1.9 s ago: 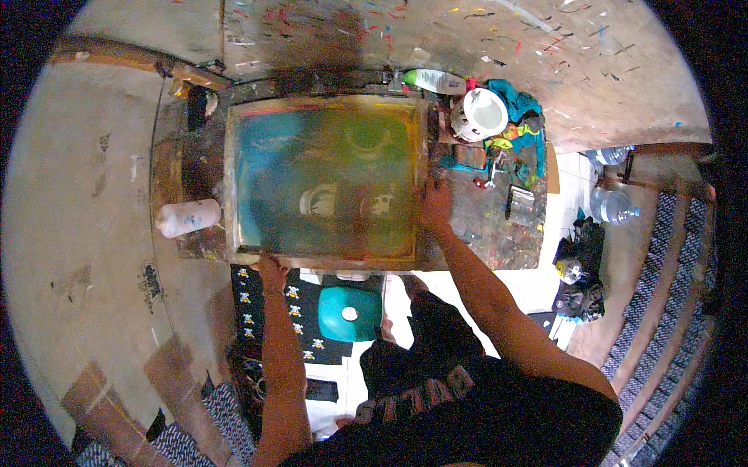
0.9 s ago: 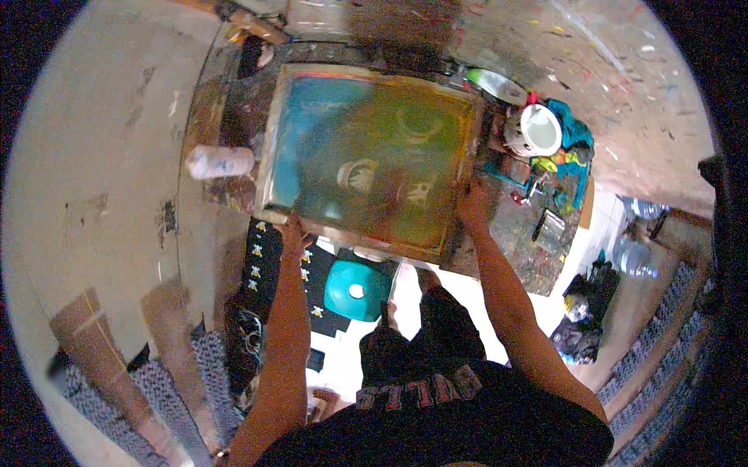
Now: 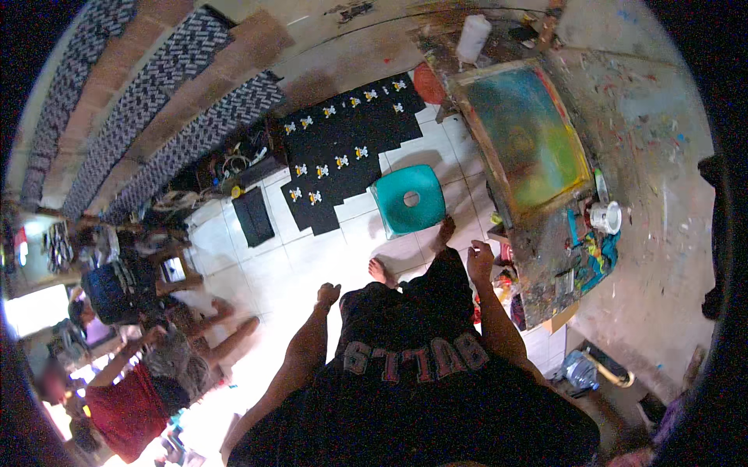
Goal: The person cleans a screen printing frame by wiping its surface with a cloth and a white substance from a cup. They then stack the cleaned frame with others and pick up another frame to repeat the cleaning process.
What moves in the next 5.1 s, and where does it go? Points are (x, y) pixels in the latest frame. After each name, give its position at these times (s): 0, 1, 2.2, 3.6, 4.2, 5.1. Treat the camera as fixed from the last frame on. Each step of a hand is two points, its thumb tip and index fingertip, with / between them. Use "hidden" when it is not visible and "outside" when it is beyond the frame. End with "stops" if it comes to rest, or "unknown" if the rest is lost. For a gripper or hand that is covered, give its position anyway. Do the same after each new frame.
metal screw clamp: hidden (575, 253) (574, 240) (562, 179) (572, 158) hidden
left hand: (343, 287)/(335, 290) (432, 163)/(430, 158) (432, 201)/(439, 201) (557, 180)/(567, 176) (572, 156)/(575, 150) (578, 166)/(574, 158)
right hand: (471, 248)/(475, 240) (567, 251)/(569, 258) (567, 262)/(573, 259) (573, 170)/(580, 174) (579, 149)/(581, 151) (583, 146)/(586, 148)

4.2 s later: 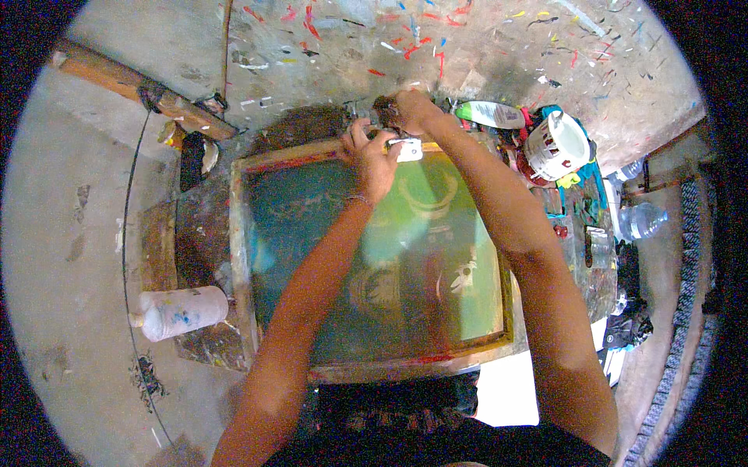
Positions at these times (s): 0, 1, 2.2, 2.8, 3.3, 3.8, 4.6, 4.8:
metal screw clamp: (404, 146) hidden hidden hidden (391, 117) hidden hidden hidden
left hand: (401, 144)/(391, 135) (421, 139)/(404, 138) (390, 132)/(382, 121) (377, 135)/(367, 129) (405, 126)/(397, 117) (384, 128)/(379, 115) (392, 127)/(389, 116) (395, 128)/(393, 117)
right hand: (389, 117)/(393, 112) (386, 106)/(390, 101) (416, 138)/(427, 137) (431, 158)/(443, 155) (432, 160)/(443, 155) (428, 156)/(439, 149) (414, 147)/(425, 136) (409, 138)/(420, 128)

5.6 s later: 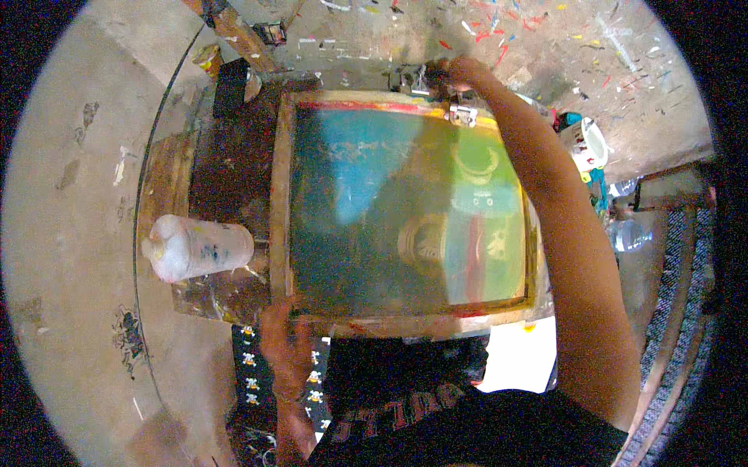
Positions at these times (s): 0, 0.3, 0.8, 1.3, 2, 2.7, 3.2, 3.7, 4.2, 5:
wooden screen printing frame: (409, 210) (404, 207) (403, 205) (396, 205) (398, 203) (412, 219) (425, 200) stops
small teal rag: (598, 204) (598, 204) (598, 204) (598, 204) (598, 204) (598, 204) (598, 204) (598, 204) (598, 204) (632, 283)
left hand: (307, 316)/(291, 296) (298, 318)/(269, 305) (301, 315)/(270, 304) (308, 311)/(276, 300) (308, 309)/(275, 298) (394, 331)/(381, 304) (563, 308)/(577, 261) (556, 238)/(538, 195) (532, 230)/(516, 206) (596, 234)/(579, 209)
right hand: (444, 84)/(446, 72) (448, 77)/(462, 90) (445, 78)/(452, 83) (448, 78)/(461, 85) (452, 76)/(461, 78) (512, 112)/(502, 111) (594, 308)/(561, 259) (567, 329)/(591, 271) (586, 216)/(592, 208) (631, 290)/(630, 285)

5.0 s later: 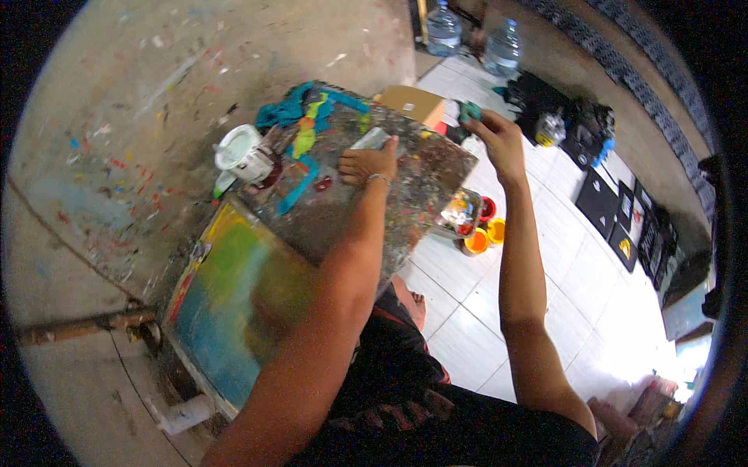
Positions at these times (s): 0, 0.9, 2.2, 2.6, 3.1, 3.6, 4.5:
small metal squeegee: (374, 146) (450, 208) (445, 209) (445, 208) (446, 207) (446, 206) (438, 197)
small teal rag: (470, 113) (490, 205) (460, 194) (460, 191) (462, 198) (454, 229) (470, 198)
left hand: (390, 139)/(344, 155) (429, 229)/(448, 182) (440, 232)/(444, 185) (439, 231)/(445, 185) (440, 231)/(444, 184) (441, 230)/(446, 184) (438, 196)/(435, 162)
right hand: (469, 123)/(466, 119) (487, 212)/(490, 200) (467, 203)/(464, 194) (468, 199)/(466, 191) (465, 209)/(465, 203) (461, 233)/(461, 226) (473, 200)/(477, 192)

